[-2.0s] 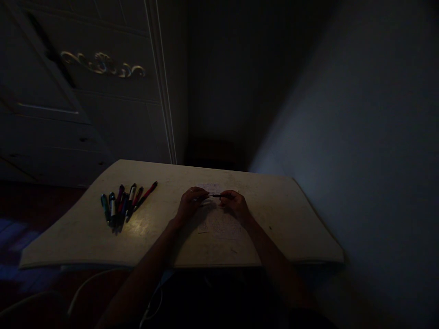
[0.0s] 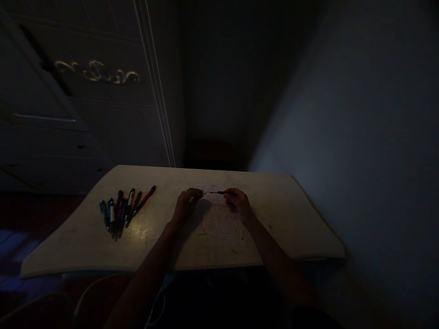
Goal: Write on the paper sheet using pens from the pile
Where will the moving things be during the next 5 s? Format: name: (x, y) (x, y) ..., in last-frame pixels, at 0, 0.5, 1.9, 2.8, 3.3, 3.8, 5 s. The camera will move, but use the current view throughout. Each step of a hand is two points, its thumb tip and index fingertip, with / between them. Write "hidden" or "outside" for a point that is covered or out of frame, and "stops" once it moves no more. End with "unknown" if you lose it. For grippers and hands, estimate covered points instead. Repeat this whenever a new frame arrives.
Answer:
black pen grip section with refill: (222, 192) (222, 192) (221, 198) (221, 201) (221, 199) (223, 194) (228, 184)
white pen barrel: (204, 193) (204, 193) (207, 200) (208, 203) (207, 201) (204, 196) (188, 197)
left hand: (202, 194)/(203, 194) (200, 193)/(204, 194) (207, 201)/(210, 199) (206, 203)/(211, 201) (207, 200)/(210, 198) (204, 197)/(207, 194) (214, 209)/(217, 203)
right hand: (224, 195)/(226, 192) (224, 195)/(226, 192) (218, 201)/(219, 198) (218, 203)/(218, 201) (219, 201)/(219, 198) (224, 196)/(224, 193) (228, 187)/(230, 185)

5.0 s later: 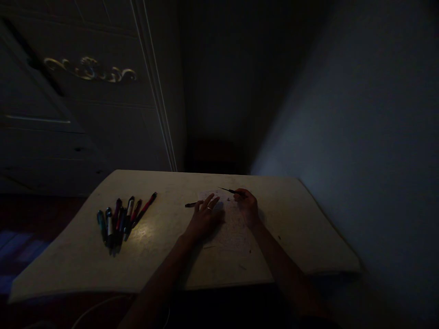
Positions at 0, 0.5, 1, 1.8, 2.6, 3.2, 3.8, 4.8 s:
black pen grip section with refill: (233, 191) (231, 193) (231, 194) (229, 198) stops
white pen barrel: (191, 205) (189, 208) (203, 204) stops
left hand: (219, 218)/(222, 211) (213, 207)/(214, 207) (208, 203)/(207, 203) (205, 199)/(205, 197) (208, 201)/(209, 200) stops
right hand: (234, 195)/(236, 192) (232, 196)/(233, 193) (231, 197)/(233, 193) (231, 201)/(232, 198) (229, 201)/(231, 198) stops

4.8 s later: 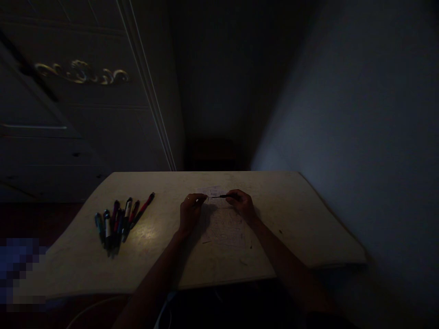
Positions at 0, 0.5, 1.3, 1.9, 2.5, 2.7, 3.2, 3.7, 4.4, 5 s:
black pen grip section with refill: (225, 196) (225, 195) (225, 196) (226, 195) (224, 196) (225, 196) (226, 196) (232, 192) (233, 191) (227, 195)
white pen barrel: (200, 201) (198, 200) (198, 200) (201, 201) (201, 202) (201, 202) (201, 202) (195, 200) (194, 194) (203, 198)
left hand: (203, 198)/(206, 197) (202, 198)/(204, 197) (202, 198)/(204, 197) (203, 199)/(207, 198) (204, 199)/(207, 197) (206, 199)/(208, 197) (208, 201)/(208, 193) (202, 200)/(200, 194) (195, 192)/(195, 192) (204, 198)/(204, 196)
right hand: (226, 198)/(227, 196) (227, 198)/(228, 196) (226, 198)/(228, 196) (227, 198)/(229, 195) (226, 199)/(227, 196) (226, 199)/(227, 196) (227, 198)/(229, 195) (233, 195)/(234, 190) (234, 195)/(236, 190) (228, 198)/(229, 194)

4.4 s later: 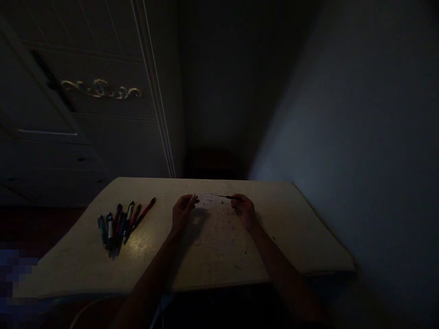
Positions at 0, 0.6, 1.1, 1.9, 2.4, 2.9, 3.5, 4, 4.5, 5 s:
black pen grip section with refill: (230, 197) (224, 201) (224, 201) (224, 201) (222, 202) (219, 206) (219, 206) (219, 207) (217, 208) (218, 205)
white pen barrel: (194, 199) (202, 203) (198, 204) (198, 204) (200, 205) (203, 208) (206, 209) (208, 209) (208, 208) (207, 205)
left hand: (195, 197)/(194, 197) (203, 204)/(203, 202) (199, 204)/(200, 200) (199, 203)/(200, 200) (203, 204)/(204, 202) (206, 207)/(207, 205) (207, 209)/(210, 207) (206, 208)/(209, 208) (207, 209)/(210, 209) (208, 208)/(207, 198)
right hand: (231, 201)/(233, 197) (225, 204)/(227, 200) (225, 204)/(226, 201) (225, 203)/(226, 200) (223, 205)/(224, 201) (220, 208)/(221, 205) (219, 209)/(219, 205) (218, 208)/(219, 206) (218, 207)/(218, 211) (221, 203)/(220, 207)

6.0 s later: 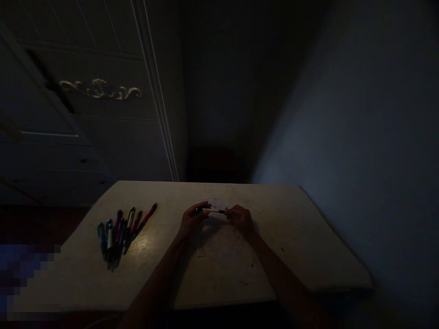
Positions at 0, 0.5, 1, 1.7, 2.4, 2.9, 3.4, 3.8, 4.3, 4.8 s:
black pen grip section with refill: (222, 212) (222, 210) (222, 210) (224, 215) (224, 217) (225, 218) (224, 221) (224, 220) (226, 216) (228, 217)
white pen barrel: (212, 210) (212, 208) (212, 209) (213, 213) (213, 220) (213, 221) (212, 222) (214, 222) (215, 216) (216, 217)
left hand: (209, 211)/(207, 203) (208, 206)/(205, 205) (209, 211)/(206, 201) (210, 218)/(207, 207) (211, 226)/(205, 214) (207, 222)/(199, 211) (204, 222)/(196, 210) (211, 219)/(206, 213) (210, 218)/(204, 213) (208, 216)/(204, 211)
right hand: (227, 210)/(226, 218) (227, 209)/(226, 216) (226, 210)/(225, 216) (229, 216)/(228, 221) (226, 218)/(225, 215) (226, 218)/(226, 215) (224, 222)/(225, 221) (225, 220)/(226, 218) stops

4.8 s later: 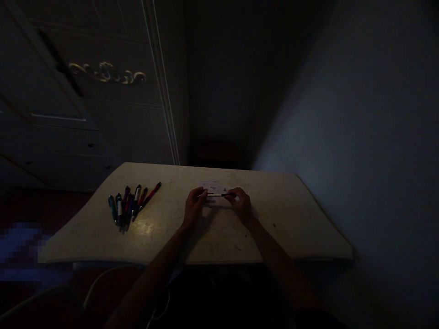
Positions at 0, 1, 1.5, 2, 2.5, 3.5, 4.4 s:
black pen grip section with refill: (225, 195) (226, 194) (227, 195) (226, 195) (225, 196) (217, 192) (216, 192)
white pen barrel: (214, 195) (216, 194) (215, 195) (215, 195) (214, 195) (204, 192) (203, 191)
left hand: (207, 192)/(204, 189) (211, 197)/(206, 191) (208, 192)/(207, 193) (209, 196)/(207, 193) (209, 195)/(206, 193) (197, 192)/(195, 189) (196, 192)/(194, 190)

